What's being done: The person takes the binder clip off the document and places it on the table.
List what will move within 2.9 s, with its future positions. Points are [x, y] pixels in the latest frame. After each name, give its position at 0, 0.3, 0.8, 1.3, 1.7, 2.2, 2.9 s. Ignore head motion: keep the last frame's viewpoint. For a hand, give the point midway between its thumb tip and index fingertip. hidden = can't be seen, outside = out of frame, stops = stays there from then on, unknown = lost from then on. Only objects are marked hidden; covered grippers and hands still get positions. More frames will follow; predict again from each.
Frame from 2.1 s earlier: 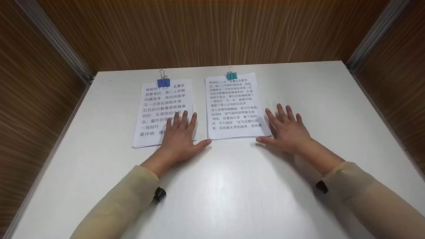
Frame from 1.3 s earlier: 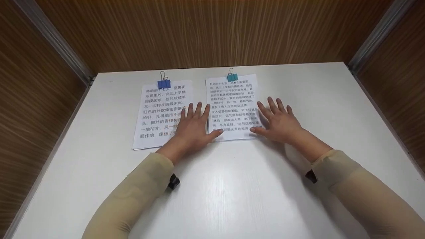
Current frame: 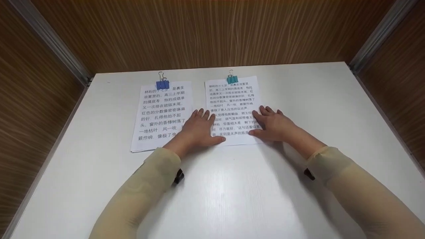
small-print paper document: [235, 110] [235, 113] [236, 120] [238, 128] [238, 133] [238, 138] [239, 141]
teal binder clip: [232, 79] [233, 82] [233, 87] [235, 94] [236, 97] [236, 101] [236, 104]

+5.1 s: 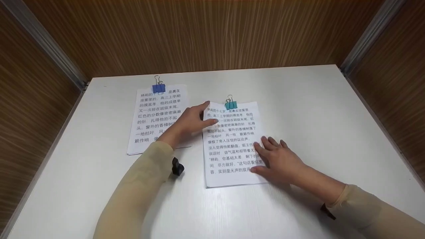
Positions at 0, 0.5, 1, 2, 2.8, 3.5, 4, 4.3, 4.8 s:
small-print paper document: [234, 143] [234, 142] [235, 143] [238, 141] [243, 148] [244, 150] [244, 151] [244, 151] [241, 149]
teal binder clip: [231, 105] [231, 105] [231, 104] [235, 98] [246, 101] [249, 103] [250, 103] [251, 95] [273, 91]
left hand: [217, 109] [217, 110] [215, 112] [216, 109] [222, 112] [224, 113] [224, 114] [223, 114] [218, 114]

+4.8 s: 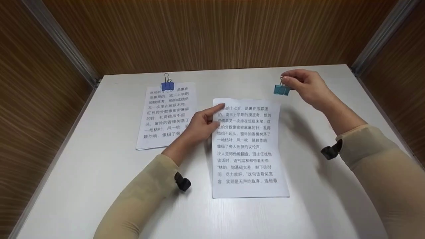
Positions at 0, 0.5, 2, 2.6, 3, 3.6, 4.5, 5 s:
teal binder clip: [282, 90] [305, 102] [320, 115] stops
left hand: [226, 112] [224, 112] [224, 113] [223, 114] [224, 113] [229, 121] [229, 155] [229, 155]
right hand: [285, 77] [310, 92] [326, 105] [328, 101] [314, 101] [279, 126] [266, 156] [266, 156]

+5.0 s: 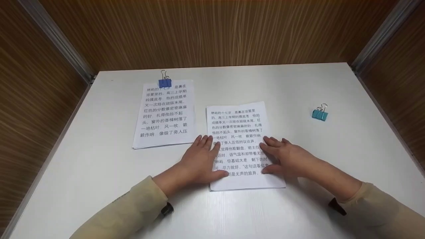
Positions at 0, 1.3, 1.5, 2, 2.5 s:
small-print paper document: [241, 143] [267, 130] [270, 128] [275, 126] [278, 125]
left hand: [228, 155] [253, 139] [256, 138] [262, 134] [264, 133]
right hand: [266, 156] [287, 142] [290, 140] [295, 138] unknown

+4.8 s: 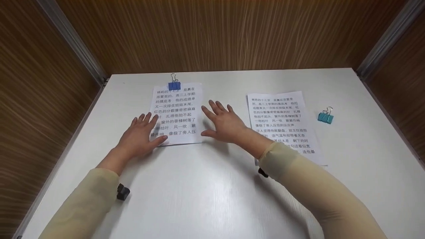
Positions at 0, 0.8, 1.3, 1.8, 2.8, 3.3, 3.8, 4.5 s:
large-print paper document: [177, 113] [177, 113] [180, 114] [186, 116] [200, 123] [207, 128] [211, 132] [214, 136]
blue binder clip: [174, 86] [174, 85] [177, 85] [184, 88] [196, 93] [204, 96] [207, 99] [211, 102]
left hand: [165, 125] [164, 130] [168, 131] [176, 133] unknown
right hand: [206, 119] [194, 131] unknown

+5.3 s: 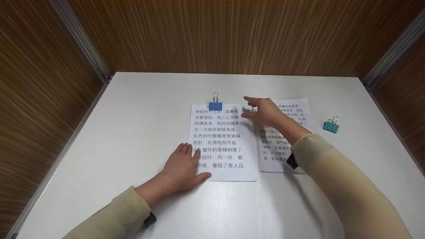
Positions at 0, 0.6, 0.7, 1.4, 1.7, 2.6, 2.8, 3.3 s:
large-print paper document: [219, 141] [219, 141] [219, 141] [219, 141] [219, 141] [220, 147] [221, 149] [221, 151]
left hand: [208, 160] [208, 160] [208, 160] [208, 160] [207, 160] [206, 100] [208, 91] [211, 90]

